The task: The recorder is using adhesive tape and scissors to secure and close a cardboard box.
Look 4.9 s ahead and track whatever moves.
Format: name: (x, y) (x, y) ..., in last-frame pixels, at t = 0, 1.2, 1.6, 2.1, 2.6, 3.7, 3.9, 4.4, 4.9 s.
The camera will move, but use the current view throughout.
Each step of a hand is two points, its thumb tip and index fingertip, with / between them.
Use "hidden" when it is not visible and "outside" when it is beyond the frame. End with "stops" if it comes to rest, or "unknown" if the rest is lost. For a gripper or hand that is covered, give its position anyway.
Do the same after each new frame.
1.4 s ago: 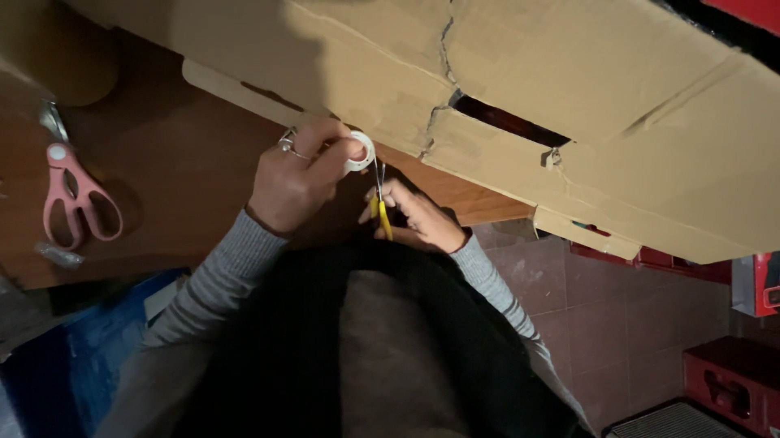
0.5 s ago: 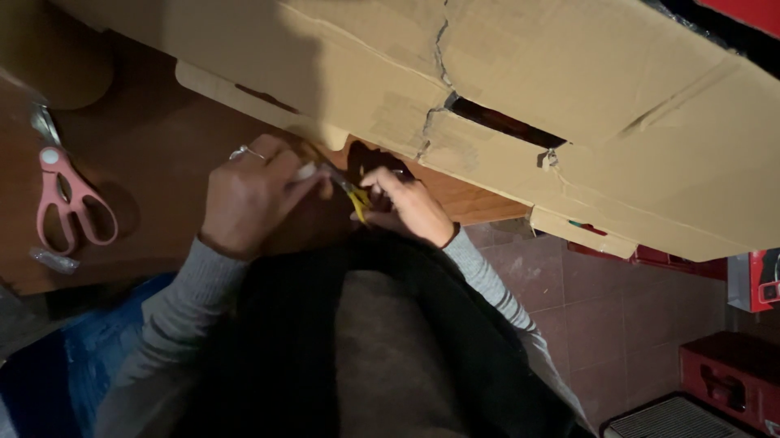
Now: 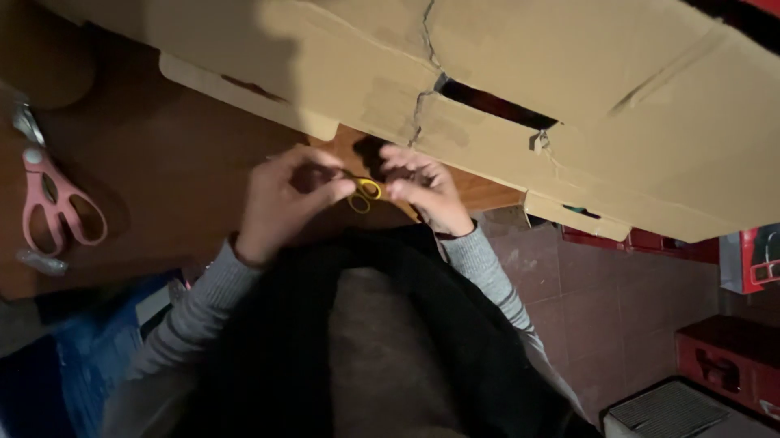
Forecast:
yellow-handled scissors: (358, 189) (381, 196) stops
large cardboard box: (500, 71) (502, 71) (503, 79) (530, 96) (539, 90) (555, 77) (550, 78) (541, 77) (519, 82)
left hand: (346, 189)/(335, 168) (371, 132)/(383, 153) (336, 126)/(376, 147) (355, 129)/(426, 129) (346, 142)/(394, 133) (348, 124)/(405, 113) (350, 129)/(406, 117) (355, 129)/(381, 184) (395, 152)/(400, 146)
right hand: (395, 187)/(392, 162) (460, 155)/(434, 152) (380, 223)/(399, 176) (341, 187)/(391, 78) (352, 191)/(334, 122) (321, 186)/(325, 80) (315, 145)/(325, 38) (386, 165)/(432, 78) (417, 238)/(421, 215)

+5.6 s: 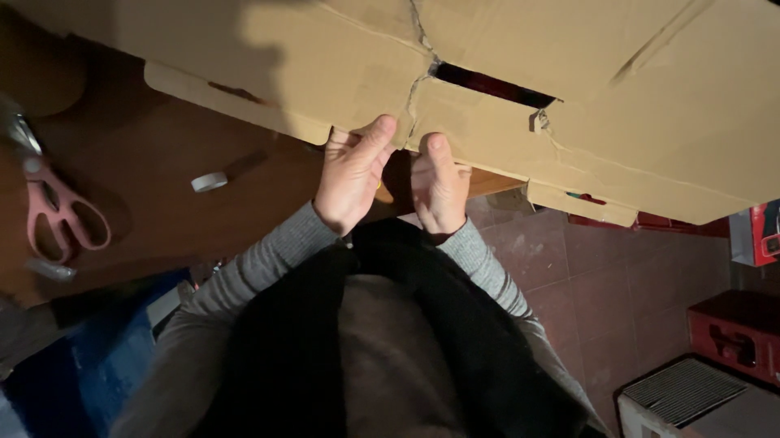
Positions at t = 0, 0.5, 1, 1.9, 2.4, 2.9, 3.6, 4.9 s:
large cardboard box: (500, 54) (495, 57) (494, 59) (492, 52) (513, 31) (534, 7) (515, 36) (449, 69)
left hand: (381, 124)/(383, 107) (389, 135)/(384, 110) (398, 143)/(396, 132) (383, 129)/(387, 122) (383, 162)/(389, 144) (372, 131)/(374, 129) (375, 149)/(376, 153) (427, 143)/(464, 134)
right hand: (439, 139)/(441, 126) (434, 143)/(434, 134) (419, 147)/(422, 135) (427, 147)/(422, 133) (436, 182)/(448, 133) outside (595, 50)/outside (488, 133)/(589, 102)

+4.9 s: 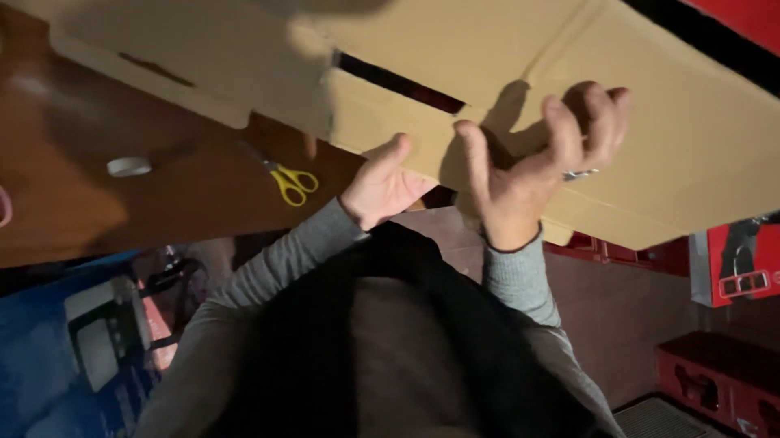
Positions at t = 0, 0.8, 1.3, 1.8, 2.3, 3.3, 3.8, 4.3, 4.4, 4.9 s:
small white tape roll: (128, 167) (248, 168) (415, 188) (404, 169) (386, 202) (370, 226) (438, 378) hidden hidden hidden
large cardboard box: (420, 51) (394, 56) stops
left hand: (403, 140)/(439, 135) (259, 182)/(259, 162) (407, 217)/(413, 204) (403, 210)/(412, 196) (399, 242)/(402, 224) (373, 237)/(381, 203) (392, 362)/(421, 327) (368, 380)/(412, 370) (380, 373)/(417, 369) (376, 376)/(424, 381)
right hand: (460, 130)/(550, 103) (399, 219)/(418, 204) (400, 213)/(428, 183) (401, 208)/(421, 201) (392, 240)/(402, 207) (374, 242)/(400, 229) (457, 327)/(471, 325) unknown

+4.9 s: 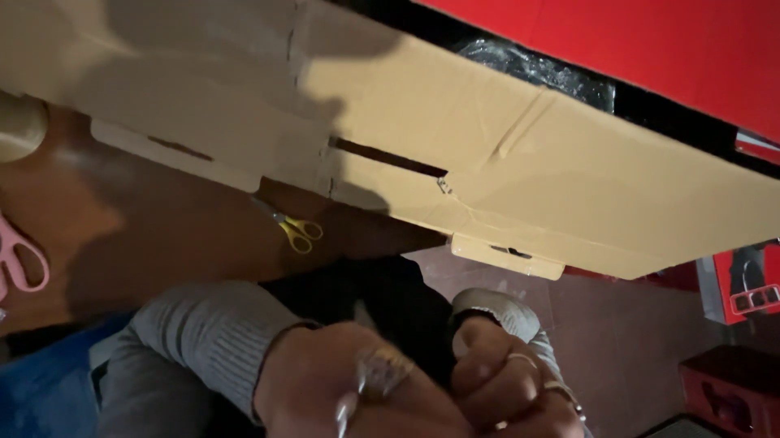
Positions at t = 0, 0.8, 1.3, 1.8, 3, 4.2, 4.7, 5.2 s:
left hand: outside (398, 414)/(444, 425) (429, 385)/(457, 409) (361, 425)/(441, 427) (364, 436)/(446, 427) (406, 408)/(437, 421) unknown
right hand: (526, 364)/(509, 371) (529, 358)/(499, 363) (487, 378)/(474, 397) (527, 384)/(519, 395) (513, 394)/(506, 399) (484, 416)/(494, 418) (463, 408)/(479, 414) (454, 324)/(475, 327)

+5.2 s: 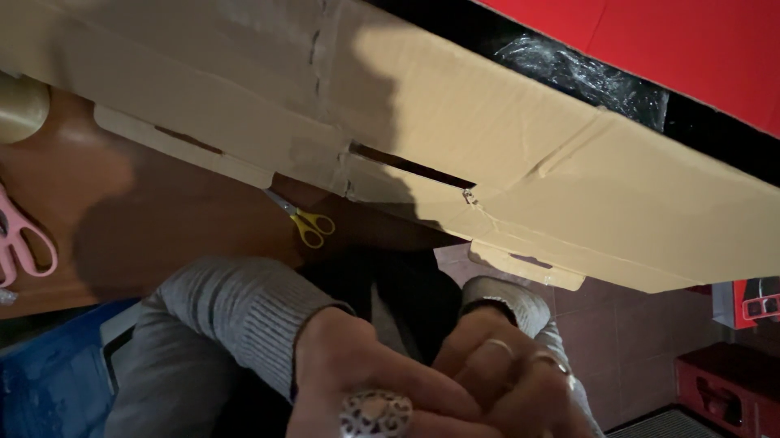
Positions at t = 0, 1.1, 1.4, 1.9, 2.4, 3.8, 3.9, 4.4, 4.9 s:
small white tape roll: hidden (454, 266) (448, 270) (452, 266) (500, 253) (500, 244) stops
right hand: (467, 331)/(489, 336) (447, 271)/(465, 274) (436, 275)/(453, 277) (440, 290)/(456, 270) (469, 228)/(495, 263) (478, 215)/(497, 248) (478, 215)/(497, 248) (477, 216)/(497, 252) (478, 216)/(498, 237)

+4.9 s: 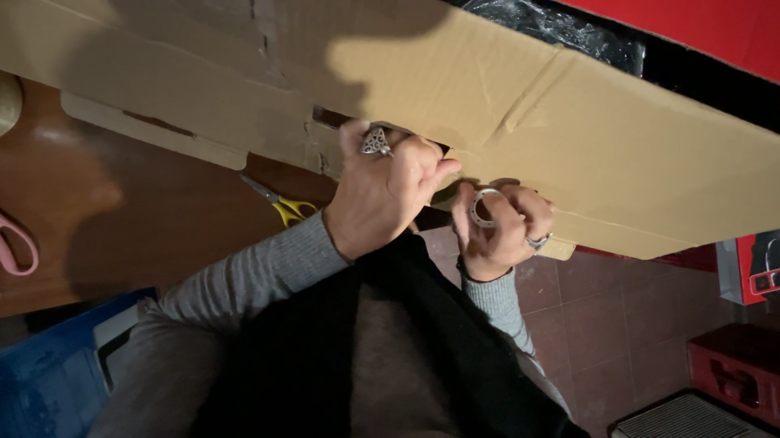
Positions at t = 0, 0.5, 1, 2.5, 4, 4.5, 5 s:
small white tape roll: (487, 208) (493, 208) (492, 203) (495, 204) (504, 211) (503, 206) (505, 201)
left hand: (454, 172)/(427, 162) (450, 169)/(431, 158) (425, 154)/(400, 150) (454, 162)/(438, 158) (467, 179)/(430, 148) (468, 174)/(432, 144) (452, 159)/(439, 152)
right hand: (463, 182)/(483, 200) (458, 186)/(458, 178) (462, 182)/(456, 172) (468, 185)/(465, 181) (479, 189)/(502, 222) (477, 186)/(502, 218) (477, 184)/(503, 212)

